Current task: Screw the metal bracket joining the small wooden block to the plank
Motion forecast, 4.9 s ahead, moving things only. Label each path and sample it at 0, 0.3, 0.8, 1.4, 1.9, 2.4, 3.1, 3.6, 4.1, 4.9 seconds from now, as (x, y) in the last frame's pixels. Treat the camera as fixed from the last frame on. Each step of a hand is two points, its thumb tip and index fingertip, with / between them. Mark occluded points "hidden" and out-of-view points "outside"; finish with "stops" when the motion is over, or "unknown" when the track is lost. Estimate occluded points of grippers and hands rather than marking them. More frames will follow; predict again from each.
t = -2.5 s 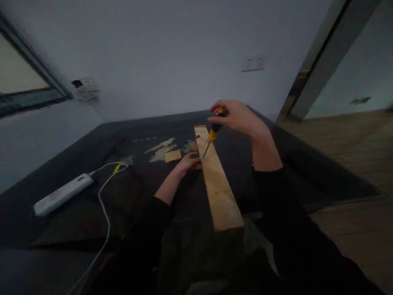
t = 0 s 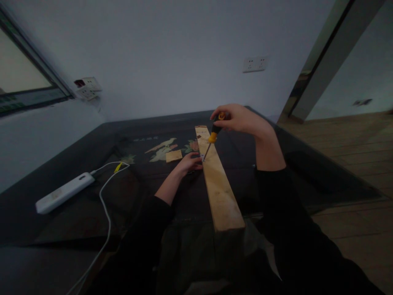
right hand: (214, 124)/(211, 120) (209, 117)/(218, 120) (215, 124)/(213, 121) (213, 129)/(209, 121) (212, 121)/(211, 117) (211, 124)/(210, 119) (206, 122)/(205, 118) (211, 118)/(206, 116) (211, 117)/(211, 114) (207, 116)/(214, 115)

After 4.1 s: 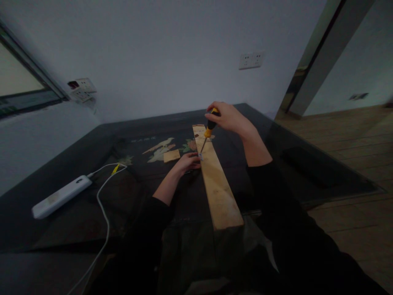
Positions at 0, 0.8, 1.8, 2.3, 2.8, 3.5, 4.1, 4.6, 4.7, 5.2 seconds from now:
yellow and black screwdriver: (208, 133) (207, 132) (224, 140) (229, 141) (229, 141) (227, 145) stops
left hand: (202, 159)/(201, 154) (200, 155)/(200, 155) (200, 154)/(200, 156) (193, 153)/(196, 151) (195, 152)/(197, 152) (197, 154)/(198, 156) (195, 152)/(197, 153) (191, 152)/(194, 149) (187, 151)/(190, 148) (177, 161)/(173, 152)
right hand: (207, 116)/(207, 112) (203, 115)/(210, 113) (232, 135)/(239, 134) (236, 140)/(238, 137) (235, 144)/(234, 140) (232, 155)/(225, 147) (201, 157)/(199, 151) (196, 162)/(195, 156) stops

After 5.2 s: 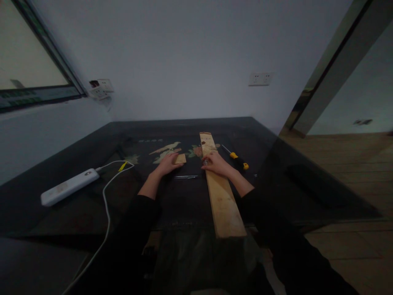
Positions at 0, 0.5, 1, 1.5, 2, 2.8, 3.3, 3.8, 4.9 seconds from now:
small wooden block: (179, 159) (184, 163) (193, 165) (197, 167) (197, 167) (195, 165) (195, 167) stops
left hand: (183, 165)/(180, 156) (186, 169)/(183, 159) (195, 171)/(193, 160) (199, 173)/(201, 160) (199, 173)/(200, 161) (197, 173)/(200, 161) (196, 172)/(200, 161) (195, 173)/(200, 161) (198, 173)/(200, 164)
right hand: (202, 168)/(202, 162) (202, 168)/(202, 162) (203, 168)/(202, 162) (203, 168)/(202, 162) (203, 168)/(202, 161) (194, 178)/(192, 176) (197, 178)/(196, 177) (195, 179)/(192, 177) (193, 171)/(191, 170)

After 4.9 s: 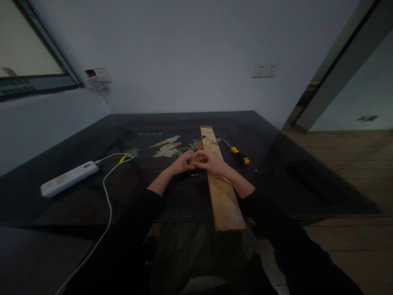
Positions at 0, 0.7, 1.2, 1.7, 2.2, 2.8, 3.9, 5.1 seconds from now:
yellow and black screwdriver: (235, 150) (235, 150) (235, 150) (235, 150) (235, 150) (235, 150) (234, 149) (225, 119)
right hand: (193, 165)/(191, 163) (201, 151)/(199, 150) (203, 151)/(202, 150) (204, 150)/(201, 150) (203, 151)/(200, 150) (202, 152)/(200, 152) (234, 155)/(236, 149) (236, 108)/(241, 107)

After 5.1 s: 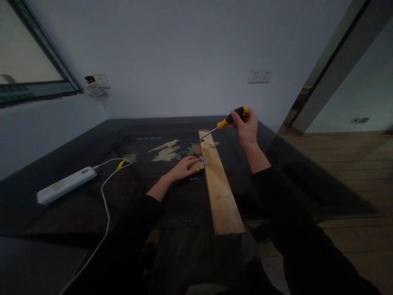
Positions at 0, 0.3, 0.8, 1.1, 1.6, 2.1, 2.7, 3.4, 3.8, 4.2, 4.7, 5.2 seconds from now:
yellow and black screwdriver: (222, 124) (209, 129) (203, 136) (203, 137) (203, 136) (202, 137) (199, 137) stops
right hand: (232, 113)/(237, 113) (210, 110)/(213, 107) (199, 123)/(202, 119) (199, 123)/(202, 119) (199, 123)/(202, 118) (197, 125)/(199, 120) (195, 130)/(196, 118) (194, 129)/(193, 116) (191, 129)/(196, 117) (195, 131)/(193, 118) (196, 127)/(192, 117) (192, 128)/(195, 118)

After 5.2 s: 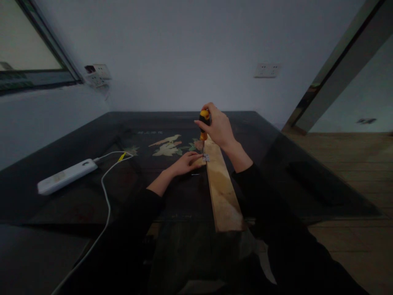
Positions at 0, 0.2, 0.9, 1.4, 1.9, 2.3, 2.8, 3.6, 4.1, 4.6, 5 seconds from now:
yellow and black screwdriver: (203, 134) (204, 134) (200, 136) (196, 137) (193, 139) (189, 139) (194, 139) (196, 137) (192, 140) (194, 139) (195, 139)
right hand: (196, 122)/(199, 112) (197, 122)/(197, 113) (194, 119)/(187, 114) (185, 120)/(180, 118) (179, 125)/(173, 121) (178, 127)/(171, 122) (183, 122)/(176, 121) (186, 121)/(182, 118) (180, 127)/(173, 123) (182, 124)/(176, 121) (182, 126)/(179, 119)

